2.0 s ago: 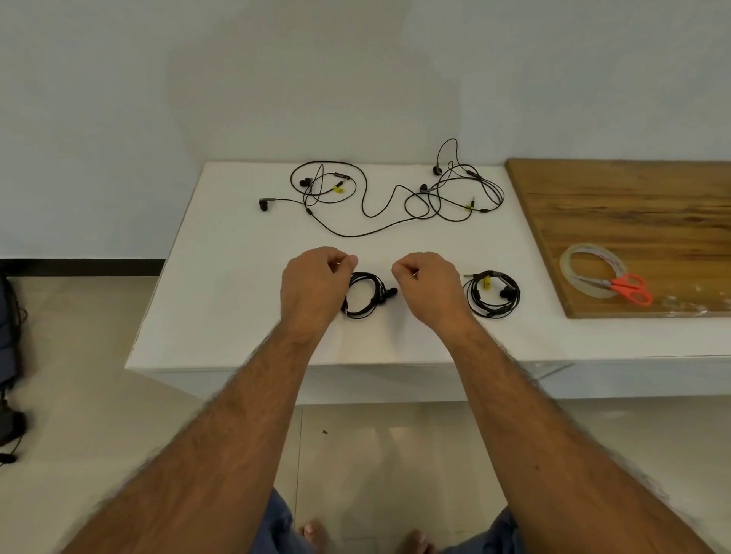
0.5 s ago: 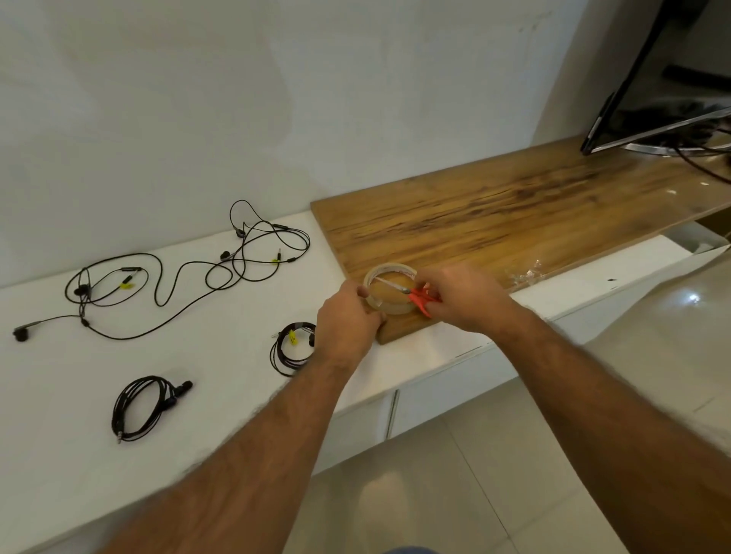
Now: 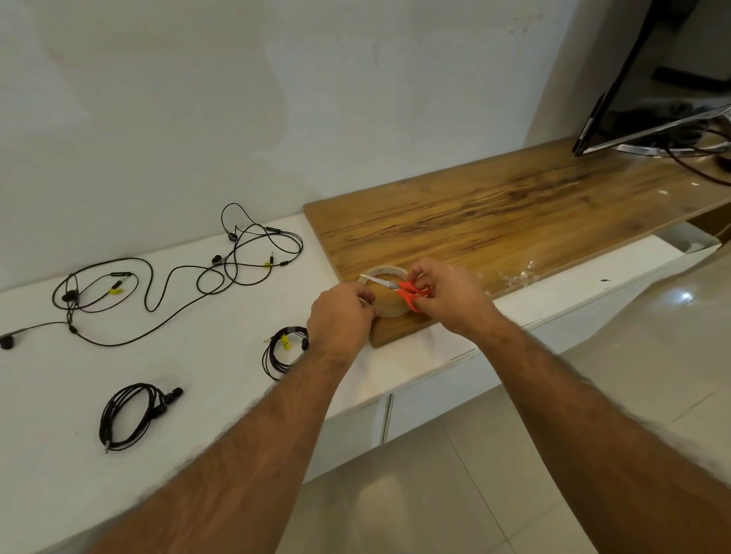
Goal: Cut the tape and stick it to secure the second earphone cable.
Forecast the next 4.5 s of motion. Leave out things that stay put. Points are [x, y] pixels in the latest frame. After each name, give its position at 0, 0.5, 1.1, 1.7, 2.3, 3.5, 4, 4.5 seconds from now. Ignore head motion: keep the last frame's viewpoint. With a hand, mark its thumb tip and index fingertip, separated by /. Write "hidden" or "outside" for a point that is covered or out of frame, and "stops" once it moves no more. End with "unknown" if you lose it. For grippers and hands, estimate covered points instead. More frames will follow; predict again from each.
orange-handled scissors: [401, 289] [398, 293] [379, 292] [399, 284] [372, 371] [388, 343] [403, 324] [395, 307]
strip of clear tape: hidden hidden hidden hidden [340, 337] [324, 318] hidden hidden
left hand: [379, 305]/[374, 296] [355, 292]/[359, 290] [319, 315]/[318, 311] [318, 336]/[314, 330] [324, 346]/[314, 339] [323, 318]/[312, 312] [311, 317]/[302, 311] [294, 320]/[285, 313]
right hand: [403, 300]/[405, 281] [403, 308]/[402, 288] [380, 307]/[386, 290] [396, 298]/[397, 280] [365, 378]/[362, 387] [391, 354]/[384, 353] [409, 332]/[406, 316] [406, 298]/[405, 298]

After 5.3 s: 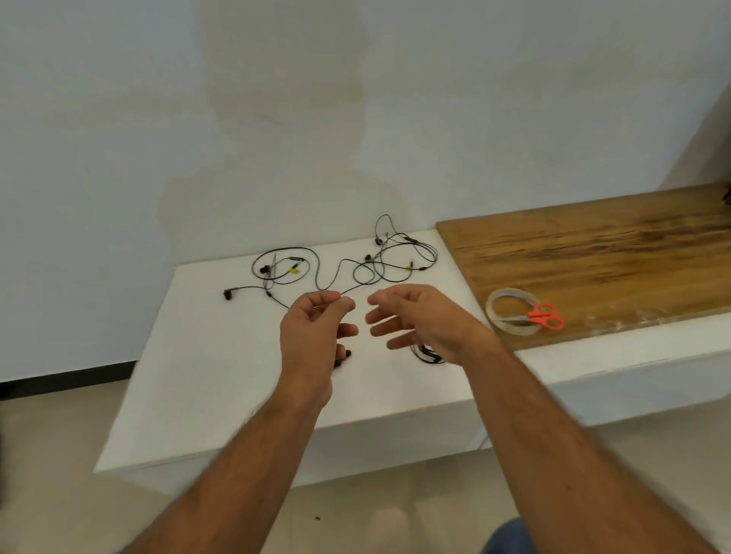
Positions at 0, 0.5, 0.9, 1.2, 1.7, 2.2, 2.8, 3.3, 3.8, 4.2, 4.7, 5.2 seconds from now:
coiled black earphones: [342, 358] [342, 358] [342, 358] [323, 362] [338, 363] [342, 366] [330, 363] [307, 349] [313, 358] [318, 368] stops
strip of clear tape: [359, 298] [314, 330] [334, 333] [347, 319] hidden hidden hidden [332, 292] [331, 345] [331, 339] hidden hidden
left hand: [348, 301]/[339, 296] [293, 331]/[285, 327] [302, 341]/[299, 331] [318, 344]/[313, 335] [335, 332]/[331, 336] [344, 337]/[348, 342] [333, 326]/[340, 345] [307, 319]/[313, 341] [316, 324]/[317, 348] [327, 330]/[322, 356] stops
right hand: [373, 293]/[369, 308] [330, 326]/[329, 331] [342, 329]/[341, 334] [353, 311]/[353, 318] [353, 312]/[348, 318] [348, 305]/[345, 310] [341, 293]/[338, 298] [354, 301]/[355, 308] [338, 362]/[345, 361] [345, 365]/[346, 365] [334, 341]/[347, 337] [329, 342]/[335, 335]

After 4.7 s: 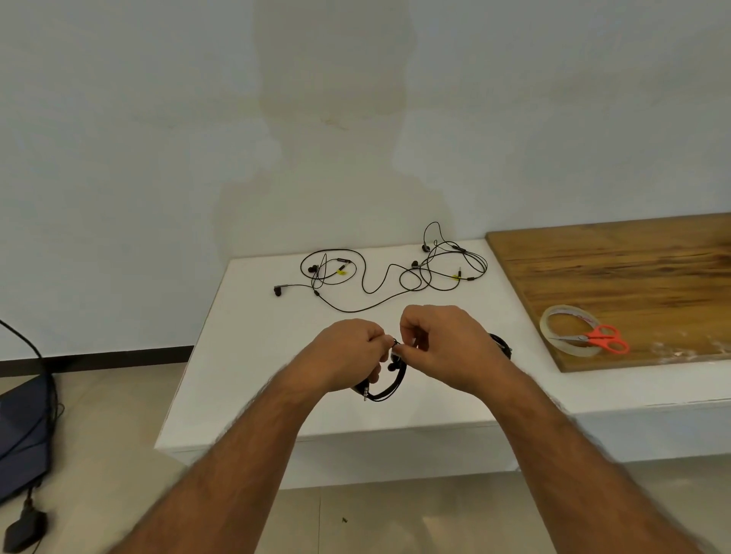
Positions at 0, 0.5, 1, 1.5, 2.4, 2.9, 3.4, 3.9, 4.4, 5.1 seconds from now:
coiled black earphones: [383, 374] [381, 376] [383, 369] [380, 372] [386, 372] [382, 376] [397, 374] [409, 369] [411, 368] [393, 363]
left hand: [388, 333]/[384, 360] [390, 337]/[388, 362] [389, 334]/[394, 347] [382, 342]/[386, 350] [387, 335]/[395, 340] [383, 345]/[391, 359] [409, 344]/[410, 349] [421, 335]/[423, 334] [420, 333]/[421, 343] [387, 331]/[394, 347]
right hand: [393, 345]/[407, 342] [390, 346]/[398, 340] [393, 342]/[400, 339] [389, 348]/[399, 340] [394, 341]/[402, 336] [407, 339]/[403, 341] [413, 343]/[410, 344] [420, 352]/[414, 350] [418, 350]/[420, 345] [405, 344]/[398, 335]

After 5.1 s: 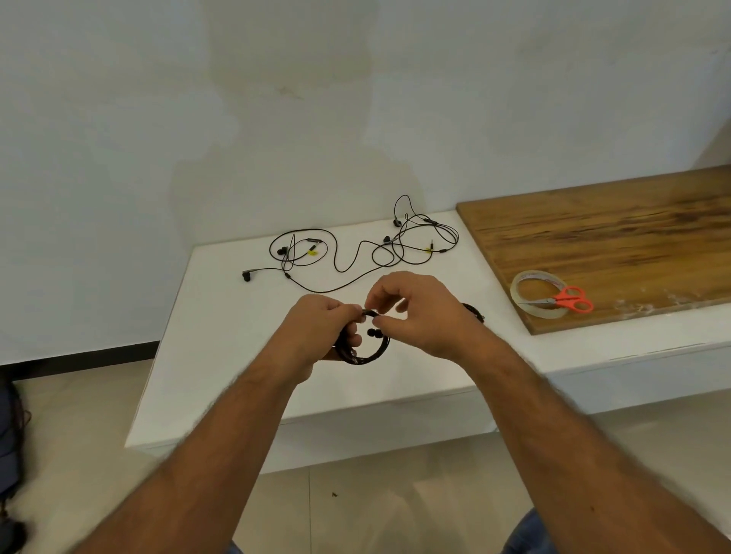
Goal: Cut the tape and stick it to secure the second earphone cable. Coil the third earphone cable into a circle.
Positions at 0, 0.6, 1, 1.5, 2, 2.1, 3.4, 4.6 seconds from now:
coiled black earphones: [363, 339] [362, 339] [364, 348] [378, 353] [364, 345] [364, 346] [391, 338] [409, 330]
left hand: [357, 307]/[364, 323] [354, 309]/[361, 321] [360, 315]/[366, 330] [381, 318]/[383, 330] [359, 311]/[364, 327] [358, 311]/[363, 328] [375, 319]/[377, 324] [305, 276]/[299, 264]
right hand: [375, 319]/[367, 310] [362, 311]/[365, 315] [371, 318]/[373, 321] [389, 335]/[390, 318] [366, 317]/[362, 305] [366, 323]/[361, 316] [409, 322]/[401, 304] [353, 290]/[352, 282]

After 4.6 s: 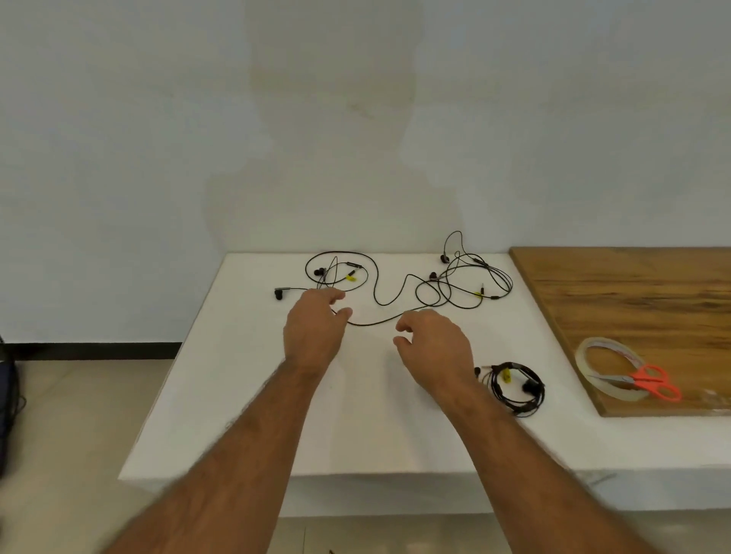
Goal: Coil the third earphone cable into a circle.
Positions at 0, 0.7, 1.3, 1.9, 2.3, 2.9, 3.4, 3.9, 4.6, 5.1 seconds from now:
black earphones with yellow tag: [347, 284] [346, 284] [332, 315] [336, 267] hidden hidden hidden hidden hidden hidden
left hand: [346, 305]/[341, 291] [334, 291]/[330, 296] [306, 309]/[300, 315] [302, 194]/[301, 196] unknown
right hand: [399, 330]/[397, 320] [380, 290]/[378, 287] [367, 297]/[365, 299] outside unknown

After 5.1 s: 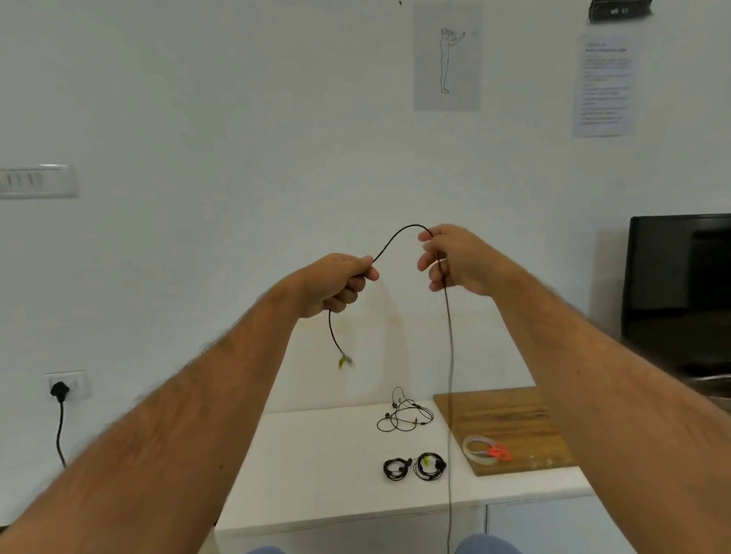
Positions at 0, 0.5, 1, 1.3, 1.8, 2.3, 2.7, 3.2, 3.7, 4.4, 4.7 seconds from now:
black earphones with yellow tag: [440, 268] [435, 319] [444, 306] [424, 283] [415, 280] [407, 362] [382, 333] [420, 322] [416, 355] [426, 379] [433, 399]
left hand: [369, 258]/[371, 279] [388, 273]/[392, 297] [372, 268]/[383, 295] [361, 241]/[380, 270] [358, 239]/[379, 274] [380, 229]/[405, 232] [364, 244]/[385, 247] [397, 289]/[399, 331] [423, 276]/[446, 289] [438, 332]/[456, 374] [441, 354]/[454, 425]
right hand: [426, 247]/[420, 245] [399, 285]/[399, 292] [402, 248]/[399, 254] [383, 229]/[385, 239] [382, 212]/[382, 221] [367, 298]/[370, 315] [369, 339]/[358, 344] [403, 296]/[403, 297] [403, 334]/[401, 348] [433, 375]/[429, 379] [439, 377]/[445, 376]

